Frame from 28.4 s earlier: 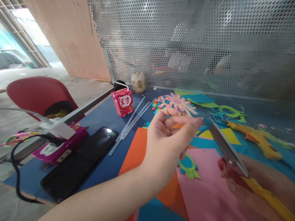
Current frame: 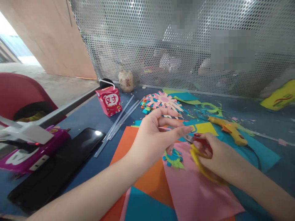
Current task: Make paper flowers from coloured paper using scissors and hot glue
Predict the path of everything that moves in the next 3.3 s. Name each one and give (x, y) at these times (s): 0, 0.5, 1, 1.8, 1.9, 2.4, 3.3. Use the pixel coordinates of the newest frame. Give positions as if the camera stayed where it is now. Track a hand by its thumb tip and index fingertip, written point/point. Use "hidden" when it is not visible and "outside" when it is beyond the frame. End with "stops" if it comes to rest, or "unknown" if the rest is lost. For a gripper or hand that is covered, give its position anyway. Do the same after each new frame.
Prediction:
scissors with red and yellow handles: (199, 150) (199, 155) (192, 143) stops
small blue paper piece: (193, 129) (194, 140) (192, 139) (187, 172) (183, 171) (181, 171) hidden
left hand: (193, 128)/(178, 119) (199, 139)/(182, 126) (197, 145)/(183, 134) (177, 137)/(176, 134) (176, 138)/(175, 135) (171, 143)/(170, 140) (164, 144)/(168, 142)
right hand: (193, 148)/(196, 141) (196, 147)/(195, 144) (201, 142)/(199, 146) (199, 171)/(199, 175) (198, 173)/(196, 175) (181, 156)/(174, 147) (173, 159)/(170, 149)

